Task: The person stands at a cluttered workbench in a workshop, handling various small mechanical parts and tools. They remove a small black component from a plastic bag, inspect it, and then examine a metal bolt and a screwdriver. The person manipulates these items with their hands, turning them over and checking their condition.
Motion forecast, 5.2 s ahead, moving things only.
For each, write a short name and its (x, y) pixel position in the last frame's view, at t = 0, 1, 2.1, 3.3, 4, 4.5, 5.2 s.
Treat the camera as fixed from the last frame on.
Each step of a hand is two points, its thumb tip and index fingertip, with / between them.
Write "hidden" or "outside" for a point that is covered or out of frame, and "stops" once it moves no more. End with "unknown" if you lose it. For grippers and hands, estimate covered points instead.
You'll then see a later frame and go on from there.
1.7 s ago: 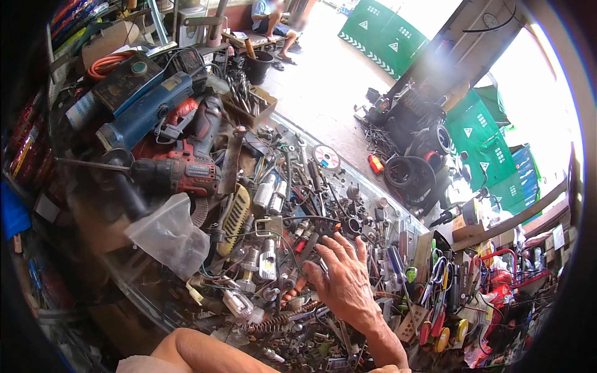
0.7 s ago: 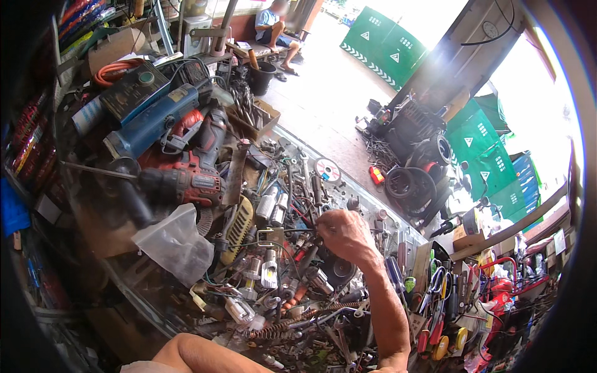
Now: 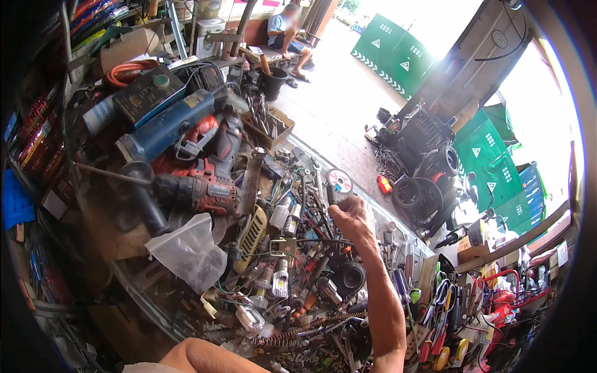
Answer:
left hand: outside outside outside (312, 292)/(318, 275) (326, 329)/(334, 325) (338, 321)/(332, 315) (363, 325)/(364, 319)
right hand: (332, 208)/(337, 213) (308, 172)/(307, 172) (352, 217)/(349, 211) (383, 343)/(384, 342) (353, 350)/(360, 341) (351, 348)/(359, 342) (361, 343)/(372, 333)

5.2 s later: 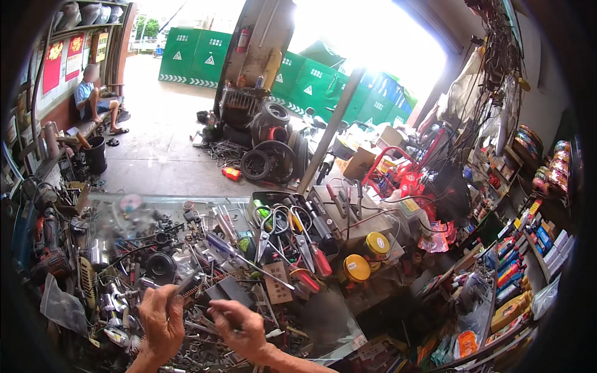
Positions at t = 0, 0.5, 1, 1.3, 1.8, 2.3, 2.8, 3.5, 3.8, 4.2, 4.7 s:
L-shaped metal hex key: (187, 284) (204, 312) (202, 311) (200, 311) (200, 312) (204, 315) (211, 314) (195, 305) (197, 307) (217, 324) (226, 327)
short silver bolt: hidden (228, 305) (226, 304) (227, 307) (228, 309) (233, 313) (237, 308) (215, 295) (216, 298) (242, 317) (247, 322)
left hand: (174, 297)/(172, 292) (203, 320)/(198, 306) (205, 317)/(196, 306) (205, 316)/(198, 307) (205, 316)/(199, 310) (205, 321)/(200, 314) (211, 321)/(204, 314) (190, 315)/(187, 305) (192, 316)/(189, 306) (216, 328)/(213, 323) (226, 332)/(220, 328)
right hand: (213, 314)/(211, 300) (233, 306)/(229, 294) (232, 311)/(227, 295) (231, 313)/(229, 299) (229, 312)/(228, 306) (250, 297)/(250, 318) (345, 337)/(326, 355) (334, 337)/(324, 354) (329, 339)/(323, 356) (329, 338)/(326, 354) (328, 336)/(327, 354)

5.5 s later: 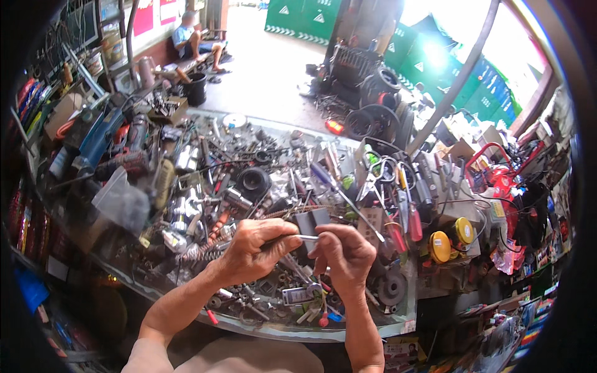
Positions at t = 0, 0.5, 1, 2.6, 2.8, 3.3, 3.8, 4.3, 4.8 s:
L-shaped metal hex key: (295, 237) (303, 245) (301, 253) (302, 244) (302, 242) (298, 242) (263, 230) (235, 219) (213, 210)
short silver bolt: (316, 238) (315, 246) (313, 255) (319, 247) (318, 245) (318, 243) hidden hidden hidden
left hand: (299, 241)/(297, 235) (303, 252)/(299, 243) (303, 260)/(300, 251) (307, 252)/(298, 248) (306, 250)/(298, 245) (305, 249)/(297, 244) (265, 205)/(254, 208) (240, 189)/(236, 185) (235, 307)/(236, 293)
right hand: (322, 236)/(317, 231) (319, 253)/(318, 237) (310, 264)/(318, 245) (321, 253)/(322, 240) (320, 257)/(323, 239) (321, 247)/(319, 241) (292, 274)/(293, 269) (258, 299)/(265, 292) (290, 263)/(297, 259)

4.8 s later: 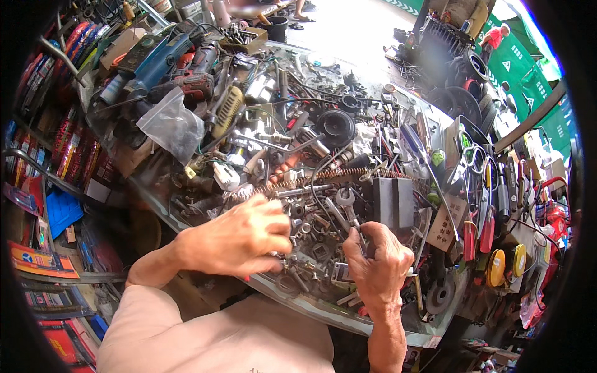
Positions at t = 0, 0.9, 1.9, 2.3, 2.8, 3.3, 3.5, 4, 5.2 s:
left hand: (276, 267)/(282, 251) (295, 246)/(293, 238) (329, 158)/(329, 151) (320, 174)/(330, 166) (335, 220)/(343, 212) (339, 234)/(345, 219) (341, 237)/(348, 225) (337, 239)/(352, 220) (339, 237)/(350, 229)
right hand: (354, 233)/(364, 231) (335, 249)/(341, 245) (313, 273)/(315, 260) (316, 261)/(324, 249) (348, 238)/(360, 214) (346, 242)/(357, 225) stops

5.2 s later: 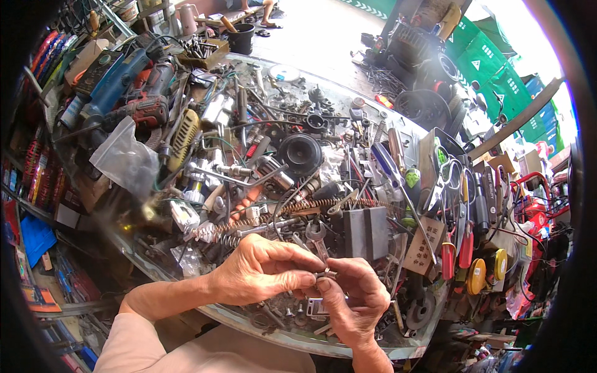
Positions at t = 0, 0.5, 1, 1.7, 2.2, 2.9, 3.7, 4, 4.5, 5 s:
small metal sleeve nut: (331, 274) (345, 270) (343, 276) (340, 282) (339, 282) (334, 289) (326, 288) (331, 286) (329, 287) (332, 282)
right hand: (318, 283)/(328, 262) (355, 267)/(337, 259) (353, 274)/(336, 270) (331, 285)/(341, 272) (330, 285)/(341, 273) (334, 284)/(332, 291) (311, 292)/(333, 277) (308, 293)/(338, 272) (318, 290)/(338, 274) (321, 283)/(337, 270)

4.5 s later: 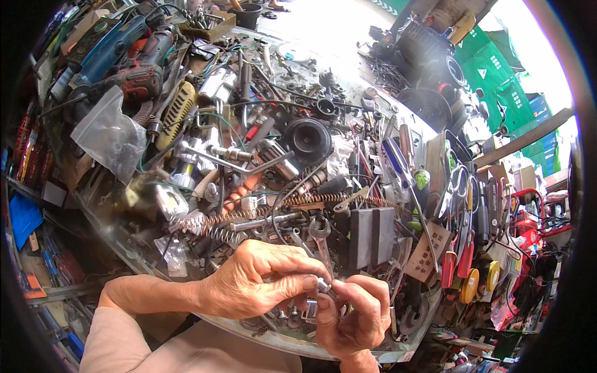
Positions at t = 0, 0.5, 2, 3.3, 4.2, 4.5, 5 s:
short silver bolt: (322, 284) (324, 284) (325, 291) (325, 285) (313, 255) (321, 213) (324, 217)
small metal sleeve nut: (331, 294) (335, 288) hidden (327, 291) (316, 259) (326, 216) (330, 220)
left hand: (315, 288)/(327, 279) (317, 285)/(329, 278) (314, 304)/(331, 284) (310, 270)/(320, 274) (310, 237)/(302, 261) (309, 191)/(308, 212) (308, 210)/(319, 208)
right hand: (318, 296)/(342, 279) (322, 288)/(340, 275) (345, 279)/(312, 295) (316, 295)/(336, 276) (381, 264)/(393, 256) (459, 250)/(455, 258) (443, 274)/(450, 270)

